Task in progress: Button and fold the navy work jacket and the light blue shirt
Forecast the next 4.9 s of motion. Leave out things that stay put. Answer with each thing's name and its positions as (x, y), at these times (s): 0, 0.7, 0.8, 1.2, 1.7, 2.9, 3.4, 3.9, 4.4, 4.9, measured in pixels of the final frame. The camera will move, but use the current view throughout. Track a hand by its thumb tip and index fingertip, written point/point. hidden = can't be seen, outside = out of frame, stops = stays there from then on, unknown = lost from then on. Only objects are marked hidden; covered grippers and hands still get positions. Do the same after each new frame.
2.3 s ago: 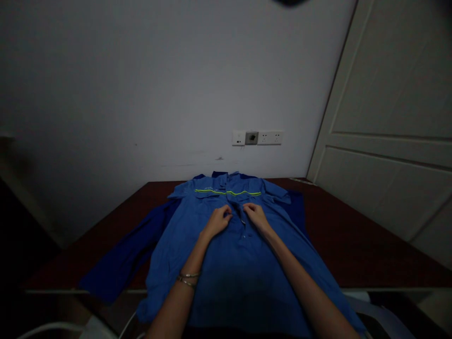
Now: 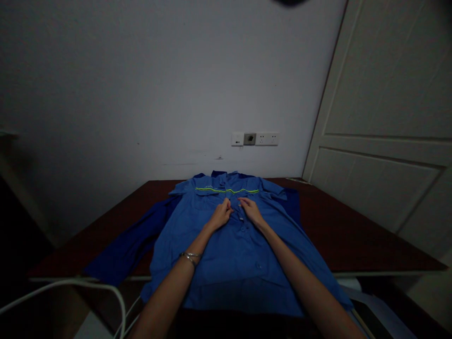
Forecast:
left hand: (232, 211)/(231, 209) (231, 209)/(229, 206) (231, 210)/(229, 206) (230, 210)/(231, 207) (229, 210)/(231, 207) (228, 202)/(226, 208) (233, 209)/(233, 213) unknown

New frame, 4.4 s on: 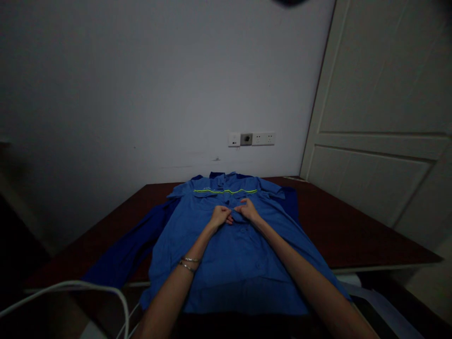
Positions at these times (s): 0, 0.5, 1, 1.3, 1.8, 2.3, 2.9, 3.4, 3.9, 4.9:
left hand: (232, 211)/(232, 216) (230, 210)/(230, 214) (242, 234)/(241, 233) (236, 228)/(237, 228) (225, 224)/(222, 224) (223, 223)/(222, 221) (236, 229)/(239, 229) stops
right hand: (236, 209)/(239, 202) (238, 209)/(238, 201) (257, 228)/(251, 228) (256, 229)/(249, 229) (243, 238)/(244, 236) (248, 235)/(243, 228) (253, 224)/(248, 212) (248, 228)/(242, 218) (245, 225)/(239, 220) (240, 226)/(236, 219)

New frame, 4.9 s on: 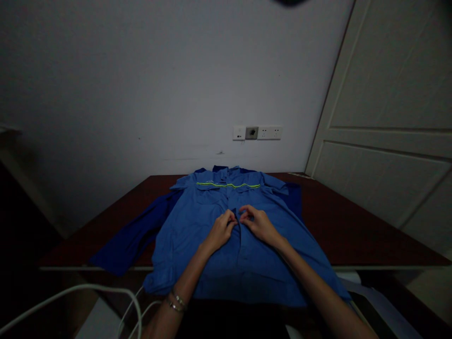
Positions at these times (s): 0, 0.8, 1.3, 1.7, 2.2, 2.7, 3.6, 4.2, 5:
left hand: (236, 223)/(237, 221) (236, 221)/(237, 225) (237, 221)/(238, 225) (237, 222)/(238, 224) (236, 220)/(238, 223) (237, 218)/(238, 221) (258, 259)/(258, 257) (249, 256)/(252, 256) (241, 244)/(238, 239)
right hand: (242, 220)/(238, 212) (244, 220)/(241, 213) (242, 217)/(249, 208) (243, 217)/(250, 208) (243, 220)/(247, 215) (248, 269)/(238, 258) (270, 230)/(267, 225) (263, 229)/(256, 223) (246, 232)/(247, 245)

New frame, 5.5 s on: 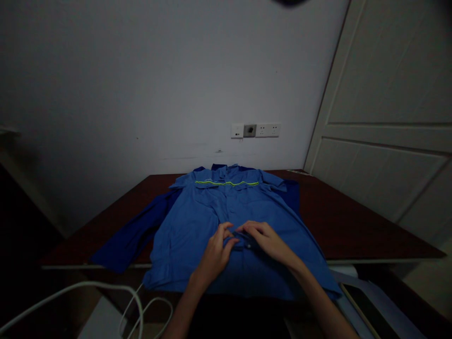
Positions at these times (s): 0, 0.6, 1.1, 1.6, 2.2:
left hand: (235, 239)/(234, 229) (234, 239)/(236, 238) (236, 233)/(240, 233) (239, 232)/(241, 233) (238, 226)/(241, 222)
right hand: (243, 227)/(237, 234) (240, 234)/(235, 226) (241, 232)/(231, 221) (240, 226)/(241, 215) (243, 230)/(238, 222)

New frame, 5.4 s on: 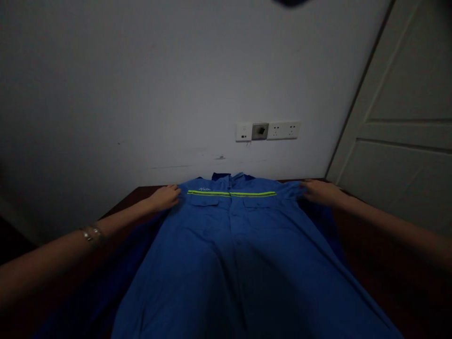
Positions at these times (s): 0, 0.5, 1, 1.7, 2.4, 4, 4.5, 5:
light blue shirt with reflective stripe: (234, 240) (237, 252) (237, 256) (235, 255) (234, 251) (233, 249) (233, 249) (228, 240)
left hand: (179, 200)/(180, 197) outside outside unknown
right hand: (304, 194)/(301, 190) (365, 287)/(347, 267) outside outside (331, 247)/(333, 248) (245, 268)/(239, 243) (259, 224)/(253, 215) (297, 179)/(298, 178)

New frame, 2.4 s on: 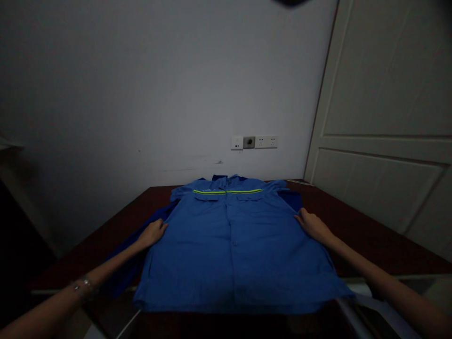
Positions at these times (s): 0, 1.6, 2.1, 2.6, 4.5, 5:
left hand: (168, 223)/(165, 228) (238, 301)/(253, 282) unknown
right hand: (294, 216)/(297, 218) (237, 227)/(233, 216) (247, 204)/(244, 201) (278, 177)/(279, 177) (271, 180)/(270, 181) (237, 183)/(238, 184)

